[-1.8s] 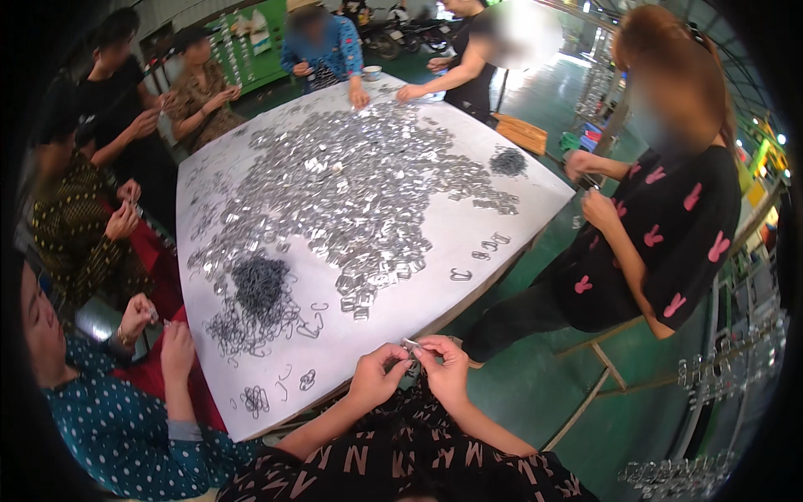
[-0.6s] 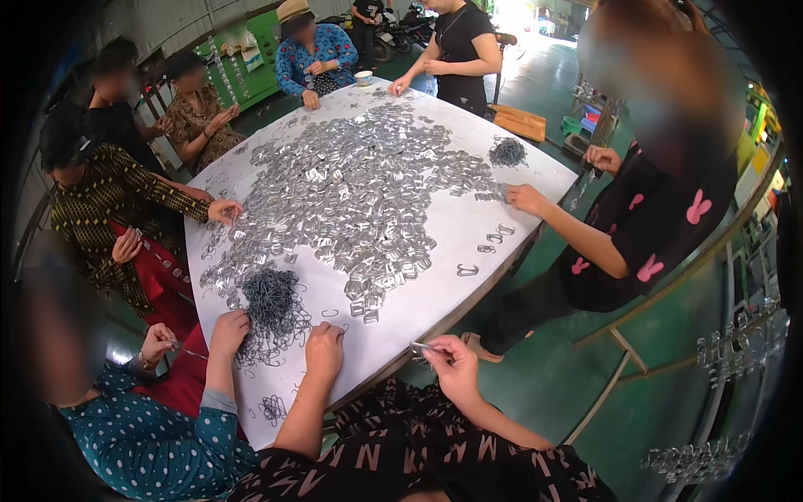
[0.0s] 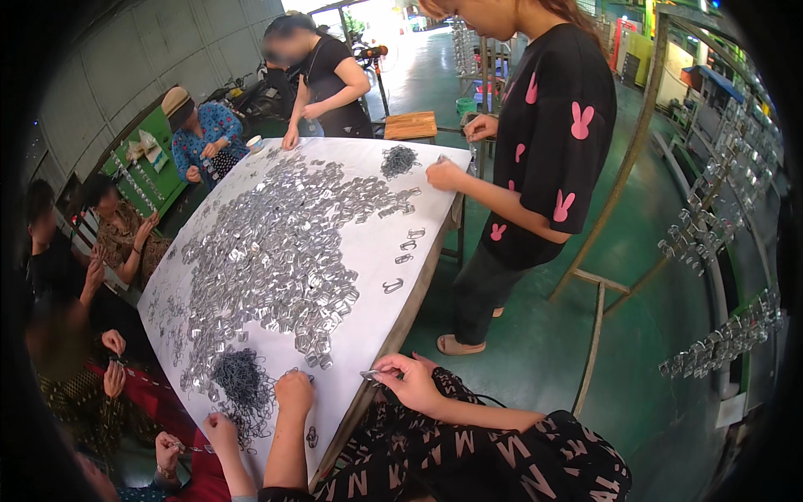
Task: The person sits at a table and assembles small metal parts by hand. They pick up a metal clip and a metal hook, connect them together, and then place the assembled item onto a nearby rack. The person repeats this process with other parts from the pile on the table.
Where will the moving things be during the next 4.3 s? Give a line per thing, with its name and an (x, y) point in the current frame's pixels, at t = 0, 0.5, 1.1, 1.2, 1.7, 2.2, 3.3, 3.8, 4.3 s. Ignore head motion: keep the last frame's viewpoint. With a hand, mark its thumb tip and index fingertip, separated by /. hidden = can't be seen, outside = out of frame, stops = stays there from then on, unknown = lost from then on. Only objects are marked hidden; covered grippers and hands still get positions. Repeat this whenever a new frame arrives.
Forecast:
chain of linked metal clips and hooks: (371, 376) (373, 375) (372, 377) (372, 378) (369, 382) (365, 393) (356, 385) (363, 378) (368, 378)
silver metal clip: (325, 361) (325, 361) (325, 361) (325, 361) (325, 361) (330, 358) (344, 374) (353, 372) (357, 372)
left hand: (305, 382)/(303, 383) (296, 373)/(294, 375) (366, 381)/(364, 377) (368, 381)/(365, 377) (363, 385)/(361, 381) (359, 394)/(356, 391) (334, 382)/(333, 380) (297, 372)/(297, 373) (362, 382)/(359, 377)
right hand: (376, 374)/(375, 367) (379, 373)/(379, 365) (379, 373)/(377, 365) (378, 374)/(377, 366) (373, 379)/(371, 374) (336, 364)/(339, 348) (365, 372)/(353, 363) (371, 375)/(356, 357) (375, 377)/(362, 357)

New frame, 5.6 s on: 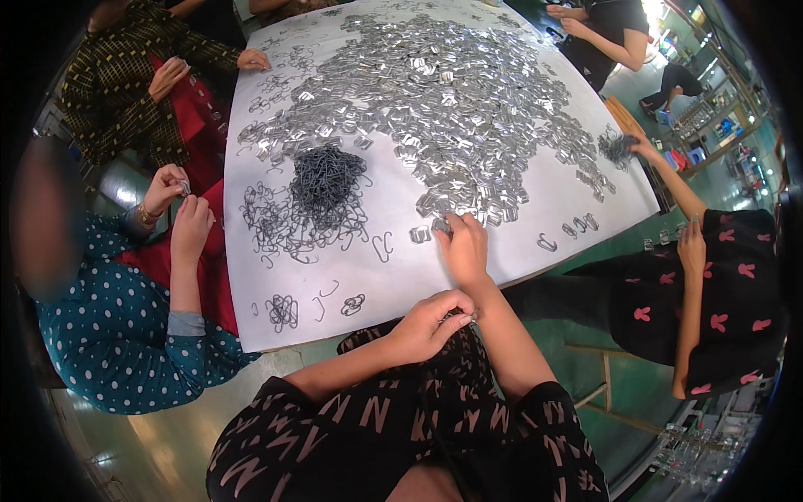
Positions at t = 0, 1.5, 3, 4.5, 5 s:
chain of linked metal clips and hooks: (472, 319) (458, 302) (462, 309) stops
silver metal clip: (440, 226) (469, 286) (474, 304) (472, 305) (466, 309)
left hand: (465, 317)/(468, 313) (458, 303)/(457, 298) (332, 255)/(334, 249) (382, 241)/(377, 243) (392, 248)/(390, 247)
right hand: (441, 236)/(448, 218) (474, 294)/(475, 282) (479, 313)/(480, 302) (477, 316)/(478, 305) (471, 317)/(471, 307)

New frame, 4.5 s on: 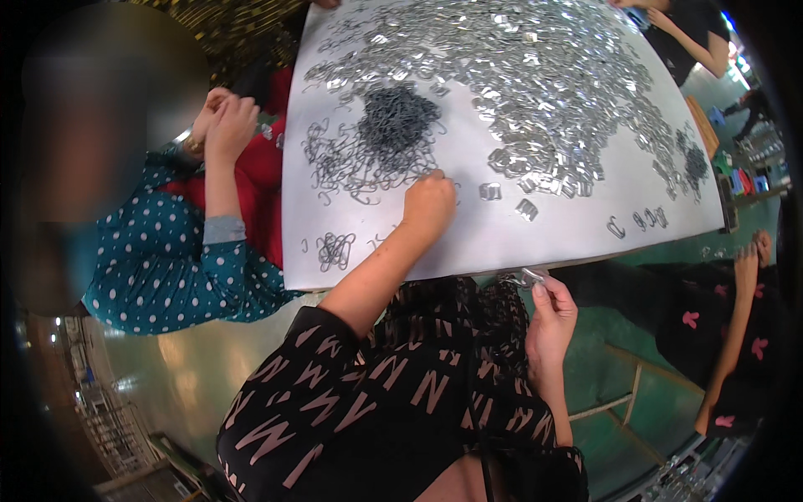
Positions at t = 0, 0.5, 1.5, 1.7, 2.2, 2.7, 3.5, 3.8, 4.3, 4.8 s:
chain of linked metal clips and hooks: (522, 279) (519, 279) (529, 288) (523, 288) (525, 272) (527, 275) (518, 274) (531, 276) (528, 271) (529, 296)
silver metal clip: (527, 210) (527, 210) (527, 210) (525, 212) (539, 259) (536, 267) (532, 270) (539, 271) hidden hidden
dark wire hook: (454, 188) (470, 196) hidden hidden hidden hidden hidden hidden hidden hidden
left hand: (449, 193)/(443, 194) (458, 201)/(456, 200) (521, 283)/(519, 278) (516, 283)/(515, 278) (516, 280)/(513, 269) (508, 270)/(508, 263) (496, 254)/(499, 249) (521, 274)/(524, 265) (519, 275)/(520, 268) (520, 299)/(522, 293)
right hand: (535, 288)/(538, 276) (529, 288)/(531, 277) (526, 228)/(537, 216) (520, 220)/(531, 211) (532, 271)/(542, 259) (538, 279)/(549, 267) (532, 282)/(542, 269) (531, 282)/(542, 267) (533, 275)/(545, 259) (489, 202)/(500, 189)

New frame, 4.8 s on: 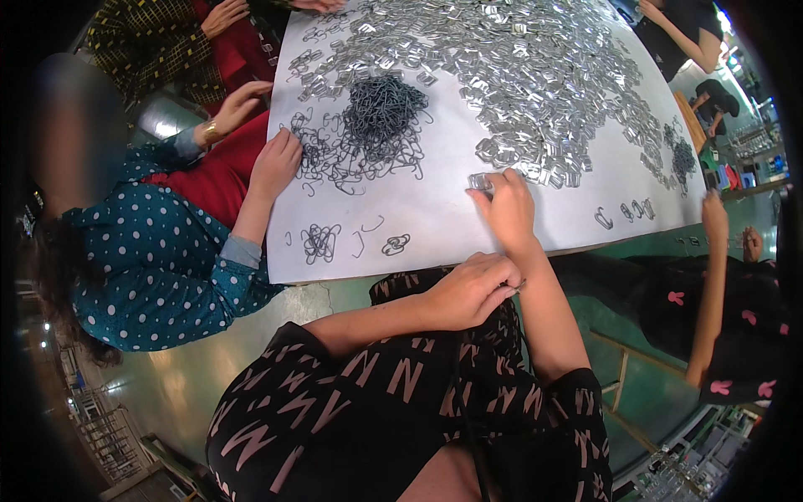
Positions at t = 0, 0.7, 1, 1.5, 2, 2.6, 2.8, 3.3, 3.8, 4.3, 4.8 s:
chain of linked metal clips and hooks: (518, 287) (501, 261) (506, 263) (522, 260) stops
silver metal clip: (481, 183) (514, 239) (515, 245) (539, 256) (536, 256) (536, 257) (536, 256) (541, 258) stops
left hand: (509, 290)/(511, 285) (497, 262)/(497, 254) (498, 266)/(498, 257) (379, 189)/(366, 163) (405, 192)/(409, 183) (426, 193)/(424, 192) (429, 190)/(429, 188) (363, 205)/(356, 205) (406, 188)/(406, 185) (428, 181)/(427, 178) (384, 201)/(382, 199)
right hand: (477, 191)/(487, 179) (513, 251)/(518, 249) (513, 260)/(522, 258) (538, 268)/(547, 264) (536, 270)/(544, 266) (534, 271)/(542, 266) (534, 270)/(541, 266) (541, 272)/(547, 270) (538, 274)/(545, 272) stops

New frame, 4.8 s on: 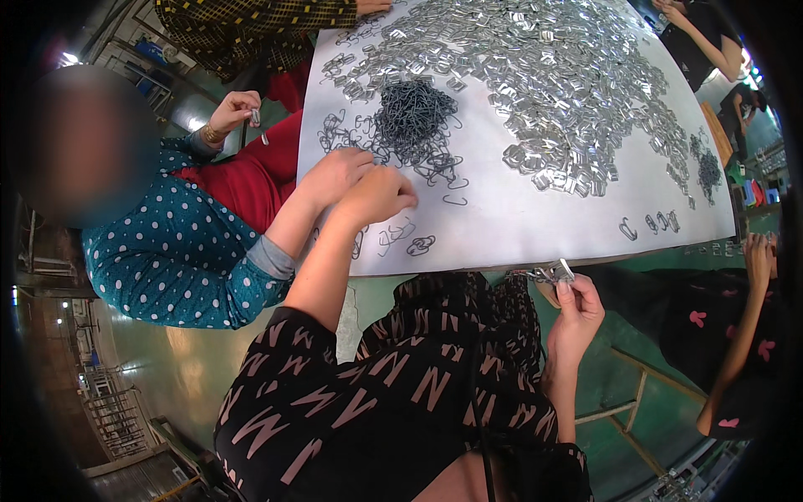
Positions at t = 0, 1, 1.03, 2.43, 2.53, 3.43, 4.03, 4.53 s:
silver metal clip: hidden hidden hidden (558, 253) (560, 258) (571, 268) (554, 268) (552, 273)
left hand: (411, 203)/(409, 202) (544, 264)/(548, 261) (544, 266)/(549, 262) (543, 265)/(543, 260) (544, 267)/(544, 261) (534, 204)/(541, 176) (455, 188)/(453, 190) (545, 268)/(547, 263)
right hand: (559, 283)/(566, 282) (546, 284)/(554, 280) (547, 284)/(554, 280) (560, 258)/(564, 253) (561, 262)/(564, 259) (571, 276)/(574, 276) (556, 275)/(560, 275) (551, 277)/(552, 274)

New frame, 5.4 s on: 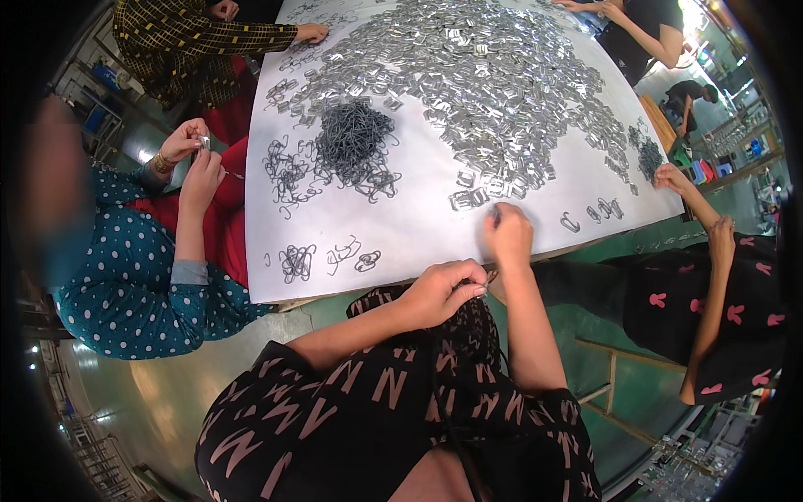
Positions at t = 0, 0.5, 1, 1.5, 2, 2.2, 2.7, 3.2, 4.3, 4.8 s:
chain of linked metal clips and hooks: (483, 286) (491, 271) (493, 272) (489, 276) (492, 275) (487, 274) (492, 276) (479, 275) (484, 267) (495, 269)
silver metal clip: (494, 213) (499, 253) (509, 267) (505, 270) (506, 272) (501, 271) (501, 272) hidden hidden hidden
silver metal clip: (462, 201) (462, 201) (462, 201) (462, 201) (462, 201) (462, 201) (462, 201) (462, 201) (501, 258) (511, 262)
left hand: (481, 289)/(479, 283) (488, 270)/(482, 265) (386, 192)/(387, 176) (376, 180)/(379, 170) (420, 212)/(416, 206) (418, 209)/(417, 209) (486, 275)/(485, 268) (475, 267)/(475, 264) (427, 227)/(429, 223) (384, 190)/(384, 186)
right hand: (486, 216)/(499, 209) (499, 265)/(501, 258) (507, 279)/(515, 273) (503, 282)/(508, 279) (503, 283)/(507, 279) (498, 284)/(502, 278) (492, 284)/(497, 280) (482, 231)/(489, 224) (504, 266)/(506, 266) (514, 270)/(515, 270)

